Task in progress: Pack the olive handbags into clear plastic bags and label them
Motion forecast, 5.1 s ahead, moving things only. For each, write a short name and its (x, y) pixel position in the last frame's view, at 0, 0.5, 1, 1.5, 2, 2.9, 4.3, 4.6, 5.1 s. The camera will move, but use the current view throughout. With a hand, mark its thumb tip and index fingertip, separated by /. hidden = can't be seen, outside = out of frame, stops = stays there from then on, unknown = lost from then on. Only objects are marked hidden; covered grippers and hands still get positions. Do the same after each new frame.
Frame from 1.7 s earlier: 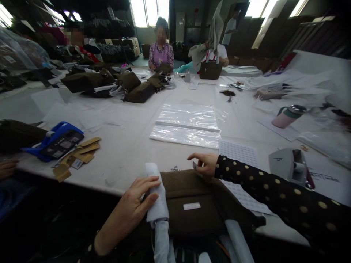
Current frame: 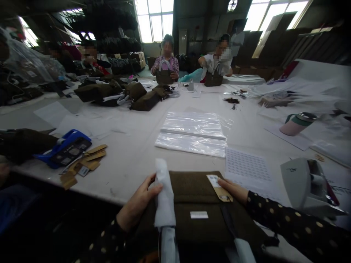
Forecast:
olive handbag with wrapped handles: (196, 207) (195, 194) (195, 183) (194, 185) (192, 179) (193, 179) (194, 181) stops
left hand: (162, 181)/(162, 172) (163, 188)/(160, 171) (182, 165)/(183, 156) (147, 145)/(149, 147) (185, 174)/(180, 155) (174, 180)/(177, 180) (175, 154)/(176, 155) (160, 147)/(161, 150) (161, 149)/(158, 151)
right hand: (217, 175)/(216, 181) (219, 185)/(224, 173) (214, 172)/(219, 165) (214, 171)/(227, 160) (209, 175)/(208, 161) (202, 176)/(207, 160) stops

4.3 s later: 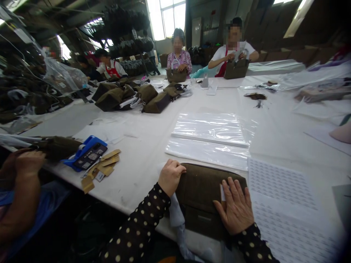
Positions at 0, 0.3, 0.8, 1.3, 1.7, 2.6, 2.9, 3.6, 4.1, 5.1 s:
left hand: (185, 170)/(186, 171) (168, 161)/(170, 164) (169, 166)/(166, 167) (191, 169)/(191, 171) (145, 173)/(141, 169) (187, 183)/(187, 170) (185, 184)/(184, 170) (165, 188)/(169, 168) (183, 146)/(183, 145) (184, 138)/(184, 139)
right hand: (217, 199)/(224, 181) (217, 199)/(224, 181) (217, 199)/(223, 182) (217, 198)/(224, 181) (224, 199)/(230, 182) (231, 200)/(232, 185) (225, 198)/(227, 182) (242, 207)/(249, 185) (229, 154)/(226, 149) (231, 139)/(232, 144)

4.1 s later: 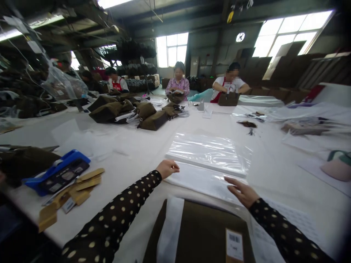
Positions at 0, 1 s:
left hand: (179, 171)/(178, 170) (181, 162)/(180, 163)
right hand: (229, 186)/(225, 179) (230, 168)/(231, 173)

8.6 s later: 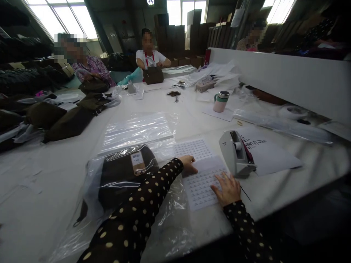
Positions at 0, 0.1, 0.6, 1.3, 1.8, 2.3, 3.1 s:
olive handbag with wrapped handles: (123, 179) (123, 179) (123, 179) (123, 179) (129, 185) (130, 185) (135, 182)
clear plastic bag: (129, 201) (129, 201) (129, 201) (129, 201) (131, 199) (130, 198) (137, 196)
sheet of label stickers: (207, 184) (207, 183) (206, 182) (186, 196) stops
small white label sticker: hidden hidden (201, 173) (188, 163) (80, 171) (77, 171) hidden
left hand: (197, 172)/(195, 164) (197, 171)/(197, 162) (199, 171)/(203, 161) (180, 181)/(182, 173) (95, 188)/(93, 178) (97, 185)/(88, 174) (110, 187)/(94, 176)
right hand: (212, 183)/(215, 174) (211, 178)/(211, 172) (204, 172)/(204, 173) (191, 164)/(193, 163) (74, 174)/(90, 169) (74, 170)/(81, 167) (94, 167)/(99, 167)

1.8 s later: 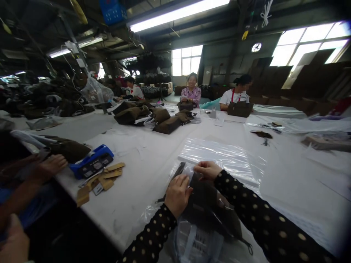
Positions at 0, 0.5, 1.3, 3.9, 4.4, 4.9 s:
olive handbag with wrapped handles: (204, 203) (202, 203) (202, 202) (217, 241) (211, 212) (207, 192)
clear plastic bag: (197, 218) (195, 215) (199, 219) (223, 212) (216, 187) (211, 194)
small white label sticker: (192, 169) (181, 164) hidden hidden hidden hidden
left hand: (191, 188)/(191, 178) (191, 186)/(188, 172) (198, 195)/(189, 176) (141, 156)/(145, 155) (159, 126)/(162, 132) (146, 199)/(150, 201)
right hand: (190, 169)/(196, 171) (180, 162)/(185, 163) (186, 167)/(188, 169) unknown

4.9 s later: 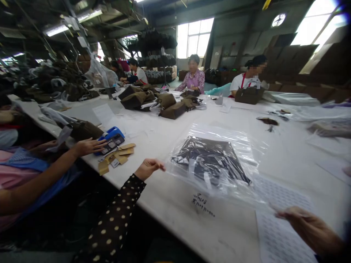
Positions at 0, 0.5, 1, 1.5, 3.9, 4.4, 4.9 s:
olive handbag with wrapped handles: (211, 161) (210, 171) (210, 171) (211, 171) (208, 165) (211, 168) (211, 168)
clear plastic bag: (213, 168) (206, 190) (216, 194) (212, 194) (214, 191) (214, 193) (214, 188)
left hand: (160, 164)/(163, 167) (156, 199)/(157, 196) (192, 172)/(191, 174) (202, 187)/(203, 178) (208, 194)/(208, 180) (212, 225)/(214, 210) outside/(224, 229)
right hand: (281, 218)/(274, 223) (222, 262)/(221, 217) (200, 238)/(197, 234) (198, 238)/(195, 238) (197, 170)/(203, 167) (263, 242)/(247, 241) (260, 213)/(252, 200)

